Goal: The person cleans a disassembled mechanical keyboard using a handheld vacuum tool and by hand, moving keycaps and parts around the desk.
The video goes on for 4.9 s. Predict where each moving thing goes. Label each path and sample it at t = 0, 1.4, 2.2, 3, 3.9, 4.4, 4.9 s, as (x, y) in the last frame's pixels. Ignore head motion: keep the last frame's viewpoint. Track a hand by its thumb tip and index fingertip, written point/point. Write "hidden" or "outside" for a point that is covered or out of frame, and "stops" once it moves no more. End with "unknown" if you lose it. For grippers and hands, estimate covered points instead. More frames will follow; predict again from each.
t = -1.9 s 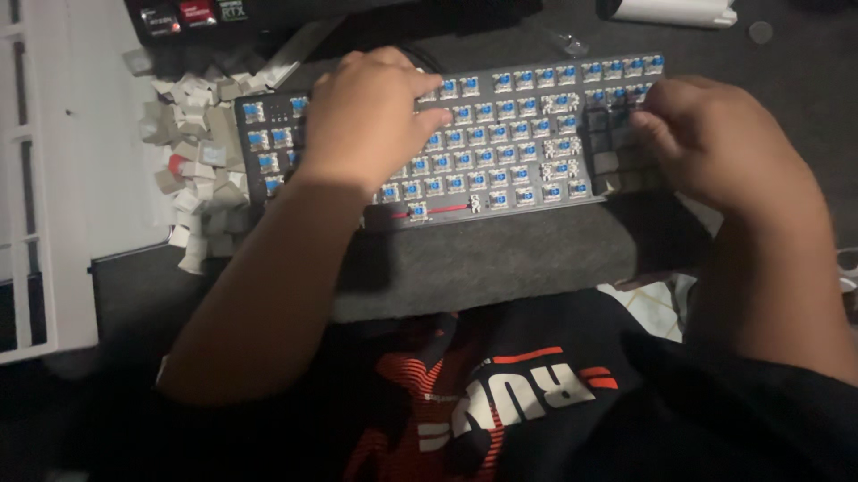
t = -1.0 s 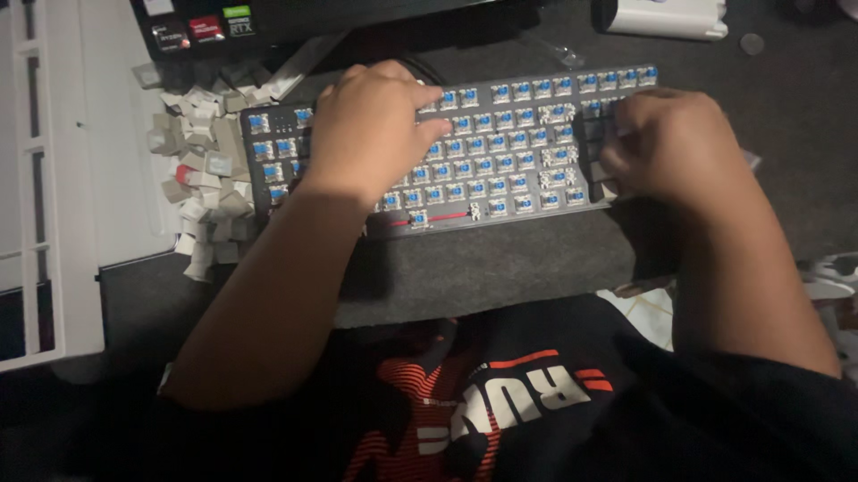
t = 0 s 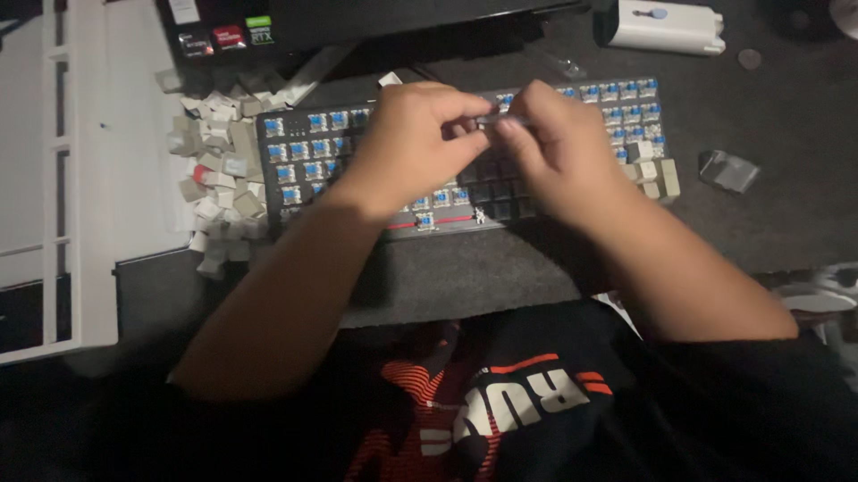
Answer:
light blue keycap puller: (493, 120) hidden (673, 143) hidden (563, 83) hidden hidden
left hand: (493, 133)/(496, 98) (403, 99)/(409, 81) (410, 109)/(421, 96) (401, 96)/(401, 79) (416, 101)/(417, 73) (461, 138)/(460, 91) (458, 144)/(459, 98)
right hand: (501, 127)/(521, 126) (667, 147)/(670, 148) (650, 146)/(656, 154) (630, 65)/(639, 92) (595, 72)/(601, 105) (685, 131)/(692, 160) (615, 169)/(629, 177)

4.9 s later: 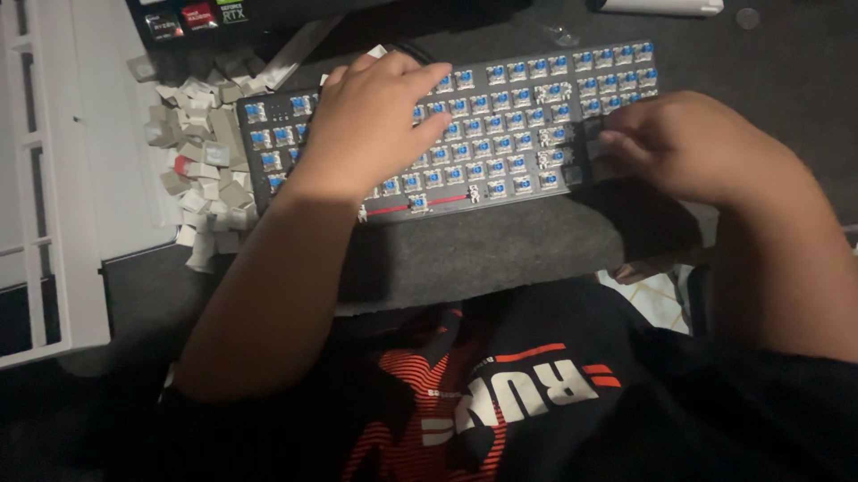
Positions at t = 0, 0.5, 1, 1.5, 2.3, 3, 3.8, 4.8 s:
light blue keycap puller: hidden hidden (511, 65) (468, 71) (574, 107) (638, 129) (629, 123) (689, 111)
small white keycap: hidden hidden (492, 73) (456, 81) (400, 70) hidden hidden hidden
left hand: (442, 118)/(440, 68) (447, 119)/(444, 65) (482, 129)/(482, 51) (471, 94)/(477, 62) (405, 79)/(395, 36) (447, 122)/(434, 74) (438, 118)/(422, 69) (437, 124)/(422, 73)
right hand: (608, 138)/(623, 145) (616, 136)/(623, 137) (552, 69)/(553, 54) (485, 76)/(503, 95) (685, 113)/(675, 111) (622, 147)/(631, 131) (638, 126)/(637, 124) (626, 157)/(649, 164)

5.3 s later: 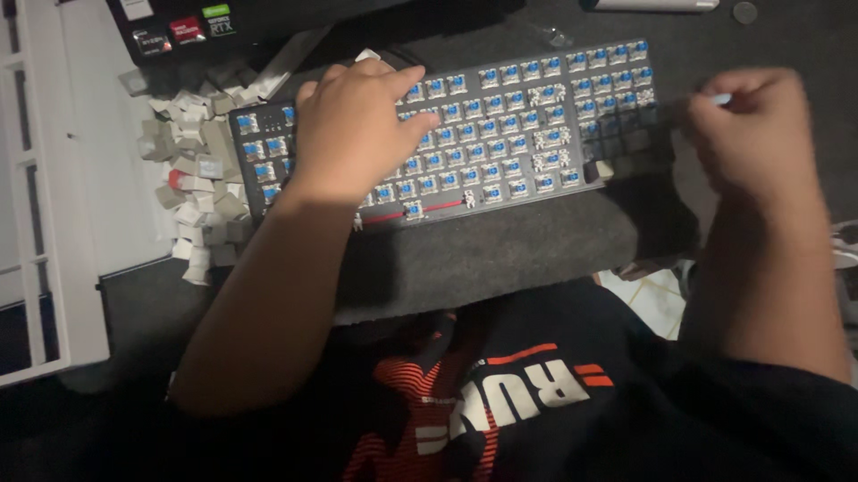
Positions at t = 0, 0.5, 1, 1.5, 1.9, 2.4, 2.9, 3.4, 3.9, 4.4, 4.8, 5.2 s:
light blue keycap puller: (717, 99) (461, 83) outside (670, 114) (662, 120) (654, 129) (671, 78) (498, 100) (546, 37) (655, 90) (674, 156) hidden
small off-white keycap: hidden (463, 70) (466, 70) (383, 78) hidden hidden hidden hidden hidden hidden hidden hidden
small white keycap: hidden hidden hidden hidden hidden hidden hidden (468, 99) (443, 86) (381, 69) hidden hidden
left hand: (432, 122)/(416, 71) (460, 91)/(463, 53) (472, 90)/(455, 47) (381, 85)/(376, 65) (406, 79)/(402, 53) (455, 148)/(449, 104) (458, 145)/(461, 75) (472, 115)/(480, 83) (445, 97)/(460, 47) (383, 68)/(379, 45) (414, 93)/(403, 71) (412, 96)/(404, 78)
right hand: (669, 115)/(667, 119) (480, 100)/(484, 116) (562, 9)/(557, 40) (677, 112)/(688, 120) (631, 127)/(641, 126) (633, 126)/(639, 129) (628, 77)/(637, 105) (483, 106)/(500, 119) (540, 34)/(547, 68) (671, 85)/(667, 109) (663, 174)/(665, 171) (622, 183)/(609, 164)

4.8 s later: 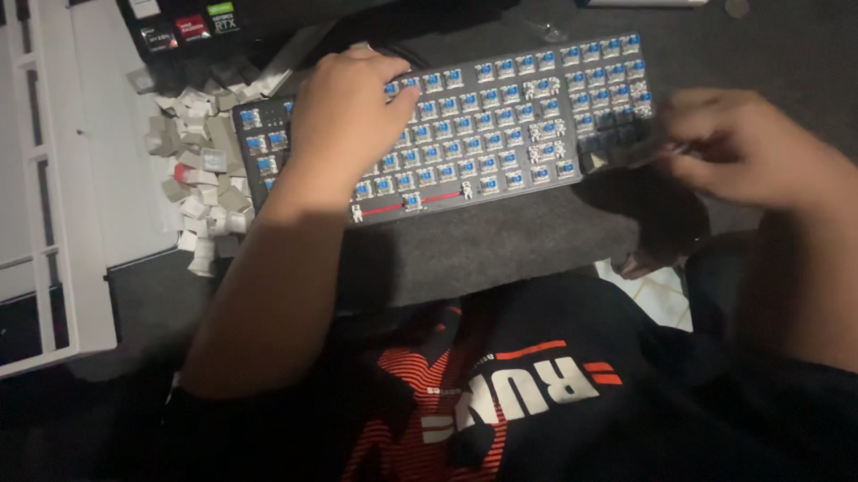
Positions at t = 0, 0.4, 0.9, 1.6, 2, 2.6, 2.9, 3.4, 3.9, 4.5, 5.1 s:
light blue keycap puller: (674, 149) hidden hidden (565, 73) (475, 76) (645, 145) hidden hidden hidden (606, 98) (506, 58)
small beige keycap: (599, 158) hidden hidden hidden (460, 106) hidden hidden hidden hidden hidden hidden
small beige keycap: hidden hidden hidden hidden hidden hidden hidden hidden hidden (574, 76) (398, 41)
left hand: (414, 88)/(403, 67) (412, 90)/(404, 73) (416, 90)/(409, 63) (463, 122)/(472, 47) (471, 122)/(465, 90) (366, 63)/(365, 35) (412, 90)/(408, 62) (416, 104)/(417, 81) (441, 145)/(440, 102) (457, 136)/(462, 79) (401, 56)/(389, 43)
right hand: (664, 167)/(665, 163) (622, 175)/(609, 157) (604, 172)/(600, 157) (531, 90)/(561, 101) (484, 73)/(495, 104) (646, 169)/(642, 167) (655, 188)/(658, 167) (656, 184)/(654, 166) (639, 174)/(646, 165) (598, 118)/(614, 113) (507, 111)/(515, 86)

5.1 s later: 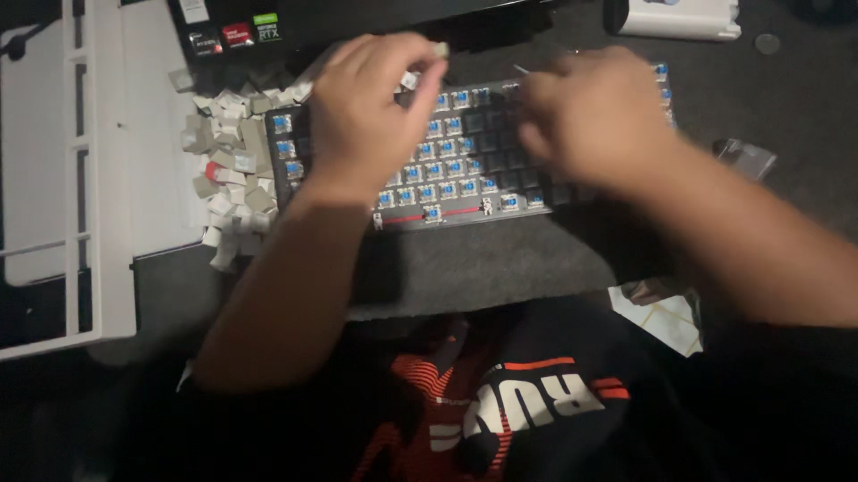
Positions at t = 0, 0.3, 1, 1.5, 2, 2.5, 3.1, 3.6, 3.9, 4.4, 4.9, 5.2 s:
light blue keycap puller: (531, 75) hidden hidden hidden (714, 124) (500, 97) (628, 109) (701, 143) (672, 161) (668, 163) (680, 168) (689, 169)
small beige keycap: (438, 51) (413, 81) hidden hidden hidden hidden hidden hidden hidden hidden hidden hidden
small beige keycap: hidden hidden hidden hidden hidden (486, 111) (425, 80) hidden hidden hidden hidden hidden
left hand: (436, 66)/(427, 54) (406, 80)/(411, 71) (436, 105)/(431, 79) (462, 138)/(451, 94) (465, 151)/(461, 93) (483, 124)/(491, 91) (432, 90)/(425, 60) (479, 157)/(480, 106) (479, 164)/(481, 114) (488, 181)/(504, 134) (485, 186)/(499, 142) (488, 188)/(498, 143)
right hand: (529, 124)/(538, 101) (685, 127)/(684, 111) (693, 191)/(713, 194) (687, 189)/(715, 190) (731, 155)/(728, 154) (509, 89)/(531, 113) (614, 131)/(608, 147) (704, 151)/(702, 163) (691, 163)/(694, 168) (658, 178)/(672, 167) (672, 176)/(678, 167) (681, 179)/(696, 173)

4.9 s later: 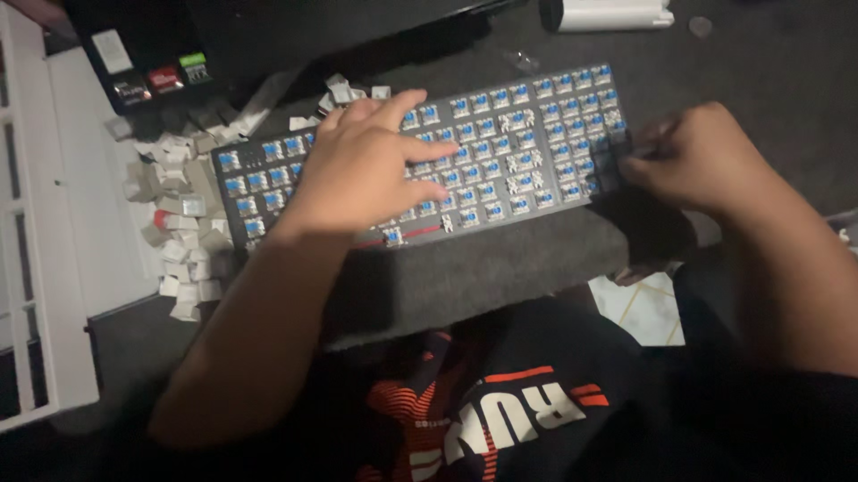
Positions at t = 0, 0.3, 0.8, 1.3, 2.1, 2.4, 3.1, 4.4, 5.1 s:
light blue keycap puller: (641, 155) (649, 155) (571, 126) (489, 96) (432, 69) (429, 91) (516, 47) (508, 43) (508, 43)
white handheld cleaning tool: (613, 12) (613, 12) (613, 12) (613, 12) (613, 12) (613, 12) (613, 12) (514, 96) (494, 123)
long beige keycap: hidden hidden hidden hidden (412, 103) (410, 76) (362, 95) (325, 90) (325, 90)
left hand: (441, 201)/(449, 154) (443, 203)/(449, 156) (438, 195)/(445, 153) (444, 200)/(444, 158) (425, 119)/(412, 68) (415, 118)/(407, 62) (377, 106)/(354, 91) (461, 178)/(458, 80) (468, 166)/(480, 112)
right hand: (633, 165)/(639, 153) (643, 166)/(658, 157) (666, 168)/(675, 160) (475, 116)/(486, 120) (452, 57)/(455, 97) (440, 78)/(470, 116) (517, 47)/(523, 70) (524, 108)/(582, 20) (508, 147)/(578, 49)

